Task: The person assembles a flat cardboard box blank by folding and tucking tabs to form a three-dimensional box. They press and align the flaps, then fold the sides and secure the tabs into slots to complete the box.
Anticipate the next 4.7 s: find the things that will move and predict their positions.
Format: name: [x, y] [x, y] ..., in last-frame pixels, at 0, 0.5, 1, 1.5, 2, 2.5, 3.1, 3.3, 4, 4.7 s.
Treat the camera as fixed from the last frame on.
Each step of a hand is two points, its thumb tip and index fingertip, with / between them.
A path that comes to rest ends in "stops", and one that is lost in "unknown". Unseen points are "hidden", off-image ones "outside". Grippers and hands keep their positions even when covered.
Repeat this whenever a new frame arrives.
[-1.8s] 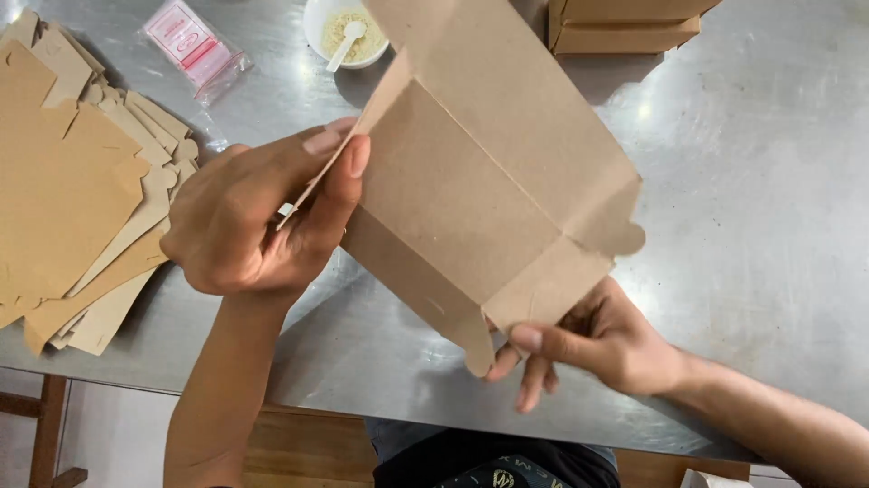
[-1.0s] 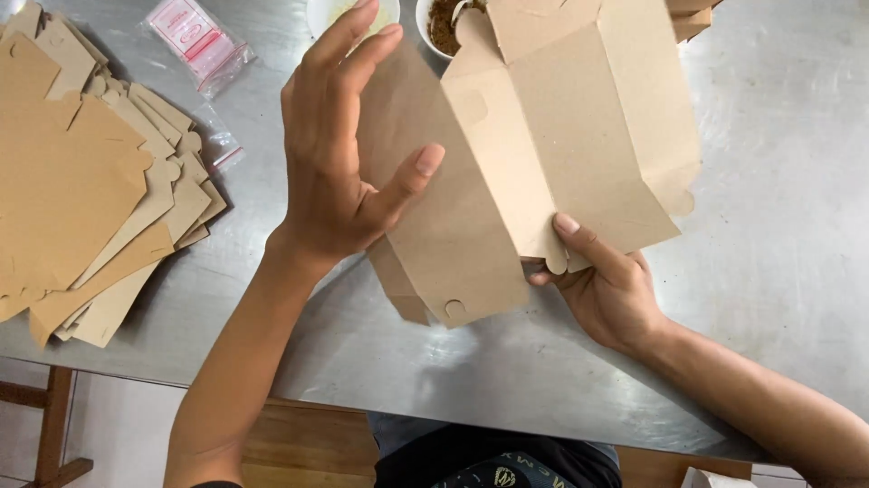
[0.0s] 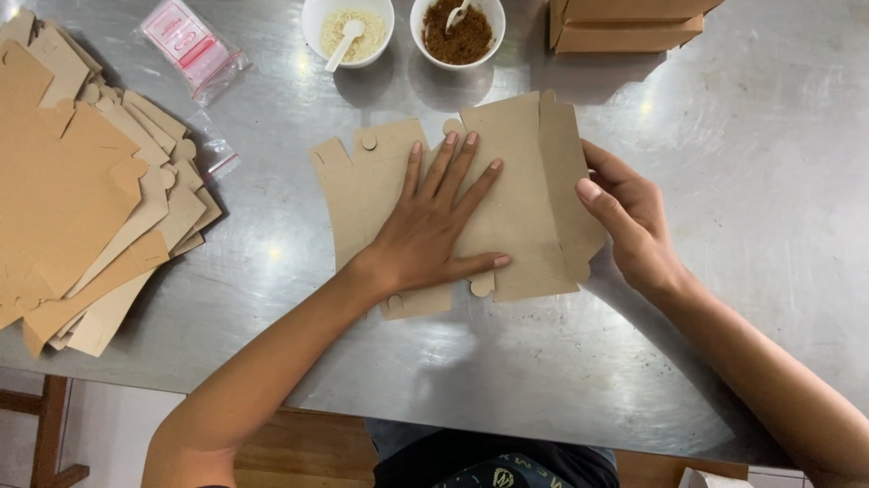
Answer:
brown cardboard box blank: [455, 203] [435, 206] [433, 207] [429, 208] stops
left hand: [509, 259]/[500, 161] [484, 286]/[497, 160] [495, 280]/[515, 179] [496, 246]/[514, 193] [497, 252]/[513, 183] stops
right hand: [584, 184]/[557, 142] [539, 224]/[528, 198] [532, 235]/[537, 178] [515, 281]/[538, 149] [514, 253]/[549, 139] [528, 205]/[553, 133] [517, 226]/[549, 138] [513, 243]/[547, 136] [509, 287]/[540, 145] [526, 215]/[544, 148]

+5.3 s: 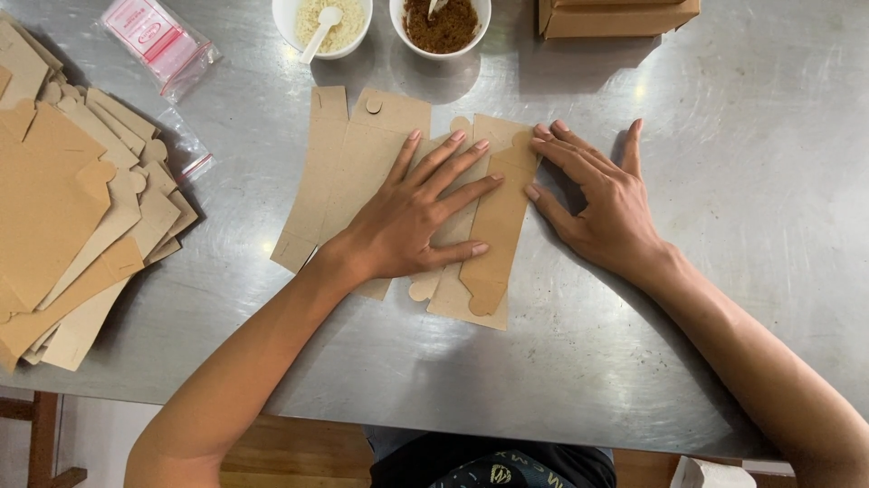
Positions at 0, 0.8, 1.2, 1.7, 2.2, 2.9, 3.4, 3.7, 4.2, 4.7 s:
right hand: [528, 190]/[533, 141] [499, 287]/[525, 137] [503, 260]/[532, 131] [514, 210]/[539, 129] [520, 187]/[551, 121] [500, 254]/[530, 131] [498, 276]/[522, 132] [500, 246]/[534, 123] [517, 201]/[544, 118] [523, 197]/[539, 125]

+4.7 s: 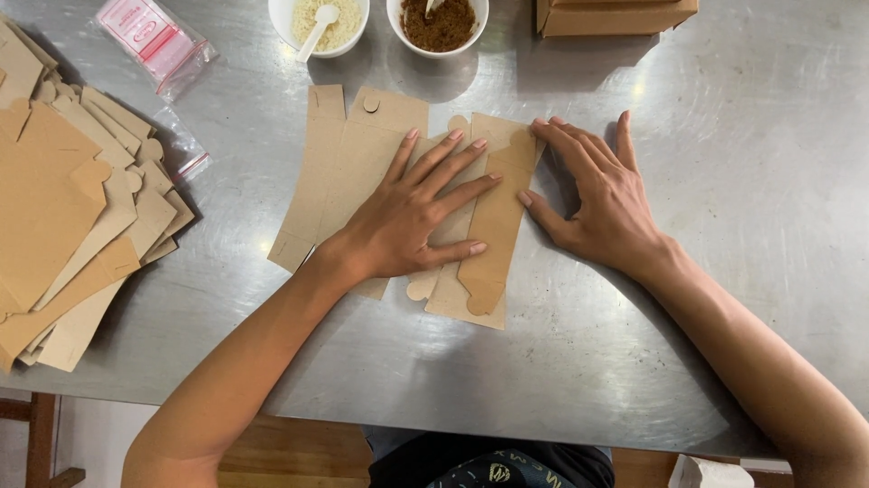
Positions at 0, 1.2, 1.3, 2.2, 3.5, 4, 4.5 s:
left hand: [484, 247]/[499, 175] [485, 247]/[499, 174] [484, 247]/[499, 175] [487, 247]/[490, 150] [485, 245]/[501, 178] stops
right hand: [521, 196]/[536, 123] [498, 256]/[516, 139] [506, 230]/[531, 126] [530, 201]/[530, 154] [524, 170]/[538, 175] [511, 165]/[541, 167] [497, 154]/[548, 163]

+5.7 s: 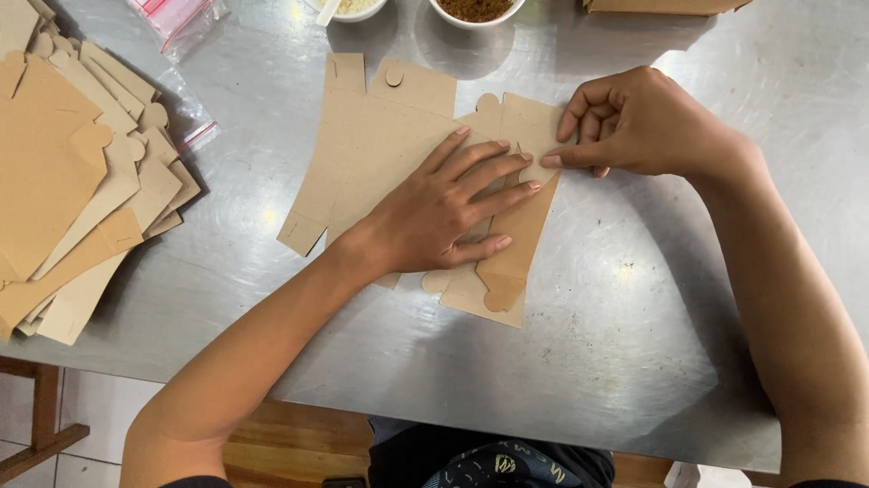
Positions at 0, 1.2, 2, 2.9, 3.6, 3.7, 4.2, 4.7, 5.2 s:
left hand: [511, 239]/[539, 187] [512, 240]/[535, 187] [511, 240]/[537, 185] [512, 241]/[536, 186] [497, 321]/[540, 186] [494, 317]/[539, 188] [488, 295]/[534, 191] [504, 258]/[536, 187] [503, 258]/[532, 188]
right hand: [546, 166]/[572, 153] [553, 153]/[566, 145] [534, 159]/[568, 144] [554, 172]/[565, 149] [536, 167]/[566, 147] [536, 167]/[567, 147] [537, 166]/[568, 146] [546, 176]/[563, 147] [515, 289]/[484, 124]

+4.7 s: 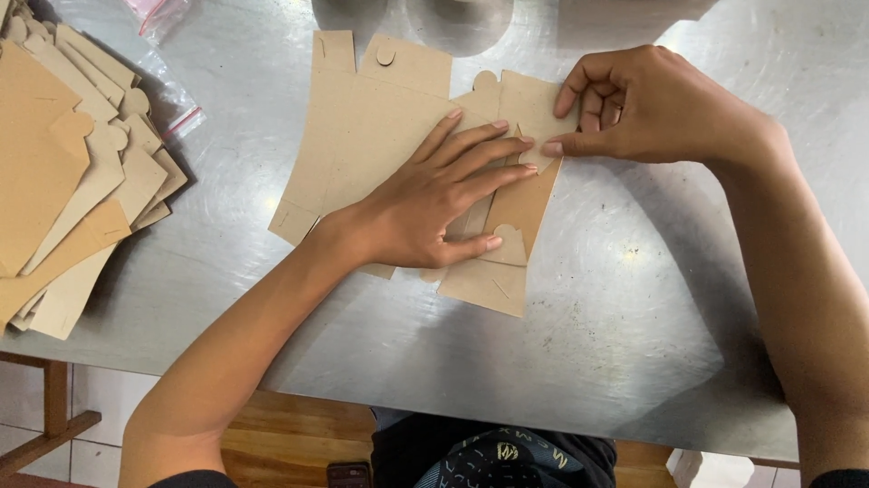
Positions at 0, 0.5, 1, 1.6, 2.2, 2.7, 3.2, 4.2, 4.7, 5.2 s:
left hand: [504, 245]/[536, 170] [503, 245]/[532, 171] [503, 243]/[527, 174] [507, 237]/[522, 175] [506, 241]/[527, 175] [505, 241]/[527, 174] [507, 241]/[520, 177] [505, 242]/[529, 174] stops
right hand: [547, 158]/[565, 126] [515, 277]/[480, 103] [494, 264]/[479, 101] [478, 259]/[479, 100] [513, 268]/[484, 103] [519, 272]/[484, 106] [474, 261]/[479, 94] [511, 269]/[485, 86] [523, 268]/[486, 89] [516, 268]/[483, 93]

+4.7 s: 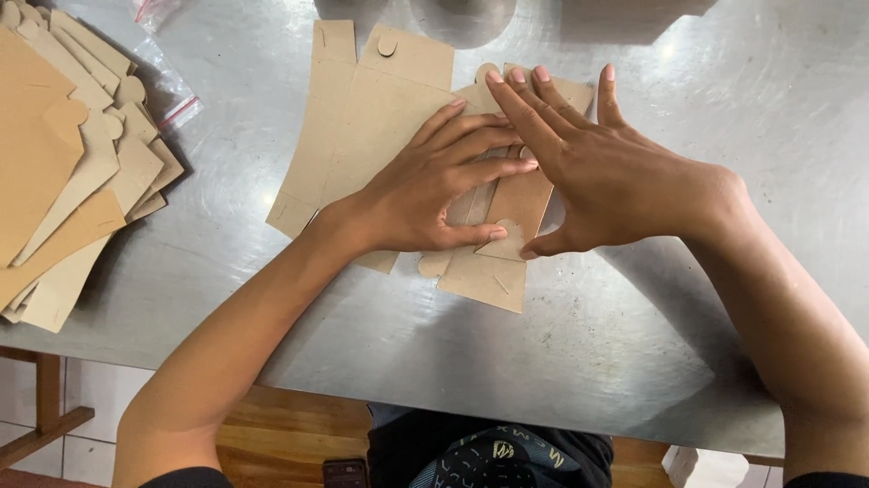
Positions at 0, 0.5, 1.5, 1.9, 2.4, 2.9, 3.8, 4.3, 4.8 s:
left hand: [509, 235]/[535, 163] [508, 236]/[533, 166] [506, 234]/[520, 172] [508, 236]/[527, 168] [508, 235]/[532, 167] [509, 236]/[532, 166] [506, 234]/[522, 171] stops
right hand: [524, 262]/[490, 79] [517, 262]/[488, 84] [476, 258]/[484, 84] [488, 261]/[483, 84] [516, 267]/[485, 90] [514, 261]/[485, 92] [484, 254]/[485, 86] [481, 253]/[484, 90] [476, 255]/[483, 90]

